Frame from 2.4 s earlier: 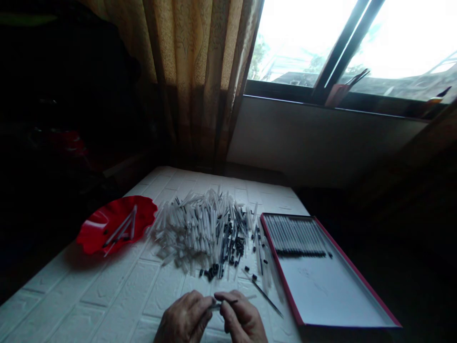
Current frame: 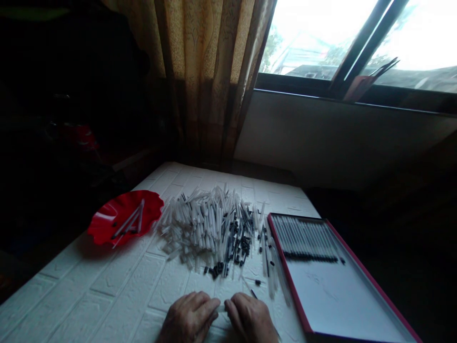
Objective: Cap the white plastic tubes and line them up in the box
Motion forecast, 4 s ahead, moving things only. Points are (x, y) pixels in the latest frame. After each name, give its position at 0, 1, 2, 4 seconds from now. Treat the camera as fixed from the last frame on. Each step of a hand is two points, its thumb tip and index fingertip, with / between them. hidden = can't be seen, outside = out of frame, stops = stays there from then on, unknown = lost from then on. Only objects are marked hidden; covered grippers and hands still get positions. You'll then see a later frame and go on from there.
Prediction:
white plastic pen tube: (217, 309) (219, 306) (219, 306) (214, 294)
left hand: (215, 314)/(220, 307) (216, 314)/(221, 305) (215, 311)/(220, 304) (180, 282)/(183, 278)
right hand: (226, 300)/(230, 318) (229, 303)/(225, 302) (230, 300)/(229, 313) (229, 300)/(220, 294)

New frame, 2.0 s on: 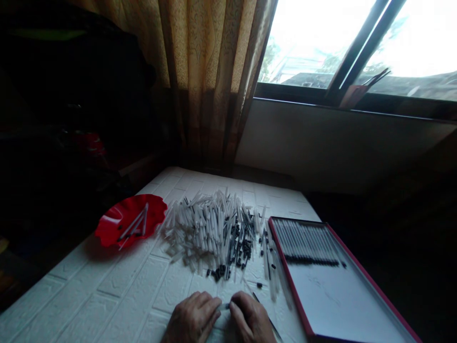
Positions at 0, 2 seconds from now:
white plastic pen tube: (221, 308) (216, 296)
left hand: (218, 311)/(223, 305) (184, 282)/(186, 280)
right hand: (232, 302)/(232, 315) (231, 301)/(222, 296)

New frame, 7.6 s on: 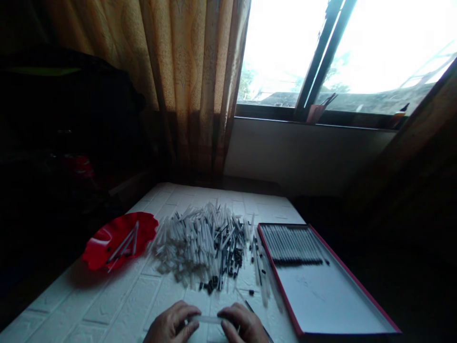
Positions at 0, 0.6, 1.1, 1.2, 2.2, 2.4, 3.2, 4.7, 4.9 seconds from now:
white plastic pen tube: (206, 319) (192, 300) (194, 302) (194, 303) (198, 320) (184, 310) (185, 315) (195, 324) (195, 325)
thin black ink refill: hidden (221, 275) (234, 284) (233, 284) hidden hidden hidden hidden hidden
small black end cap: hidden hidden hidden hidden hidden hidden (213, 296) (212, 315) (213, 320)
left hand: (201, 323)/(202, 319) (188, 311)/(191, 303) (187, 313)/(191, 304) (187, 313)/(191, 305) (192, 332)/(199, 319) (179, 325)/(185, 311) (179, 330)/(184, 315) (185, 338)/(191, 322) (185, 341)/(193, 326)
right hand: (223, 313)/(217, 313) (230, 285)/(222, 284) (259, 275)/(256, 273) (257, 275)/(254, 273) (215, 315)/(210, 294) (214, 294)/(205, 287) (214, 292)/(210, 292) (211, 320)/(212, 317) (216, 322)/(211, 323)

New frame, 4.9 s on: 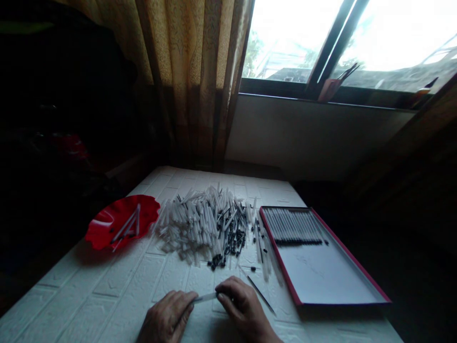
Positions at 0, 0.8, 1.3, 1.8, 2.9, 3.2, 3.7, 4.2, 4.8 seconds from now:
white plastic pen tube: (201, 298) (203, 300) (201, 300) (202, 299) (206, 296) (211, 294) (227, 286) (223, 293) (219, 300)
clear plastic pen cap: hidden hidden hidden hidden hidden hidden hidden (200, 286) (205, 297)
left hand: (192, 312)/(198, 298) (192, 313)/(198, 300) (193, 312)/(198, 299) (192, 311)/(199, 298) (195, 309)/(200, 298) (206, 292)/(210, 284) (197, 253)/(199, 259) (201, 294)/(203, 283) (202, 302)/(207, 298)
right hand: (220, 295)/(216, 296) (222, 295)/(220, 301) (222, 295)/(219, 294) (223, 296)/(220, 293) (227, 290)/(224, 294) (226, 302)/(217, 295) (236, 295)/(228, 288) (234, 300)/(226, 295) (232, 310)/(225, 303)

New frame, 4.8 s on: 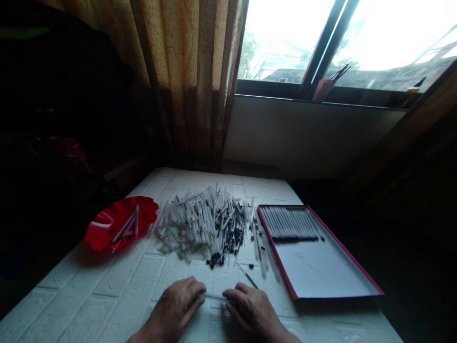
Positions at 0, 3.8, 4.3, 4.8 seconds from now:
white plastic pen tube: hidden hidden (230, 214) (252, 260)
right hand: (231, 306)/(224, 300) (229, 225)/(224, 227) (233, 224)/(229, 223) (254, 268)/(251, 259)

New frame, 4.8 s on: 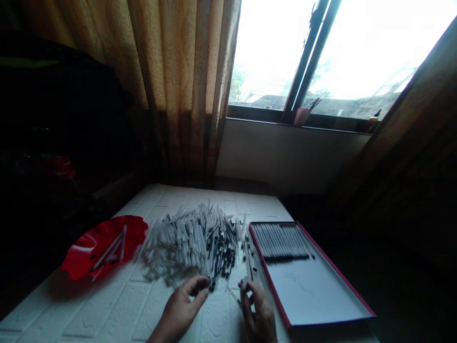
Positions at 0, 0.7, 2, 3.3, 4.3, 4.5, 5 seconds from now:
white plastic pen tube: (243, 284) (234, 286) (241, 282) (226, 292) (222, 298) stops
left hand: (207, 291)/(210, 284) (212, 275)/(217, 275) (196, 283)/(201, 280) (203, 298)/(208, 288) (208, 298)/(205, 296) stops
right hand: (245, 293)/(242, 283) (250, 292)/(244, 278) (249, 289)/(245, 279) (241, 300)/(234, 292) (237, 302)/(228, 293) (237, 302)/(228, 294) (234, 305)/(228, 294)

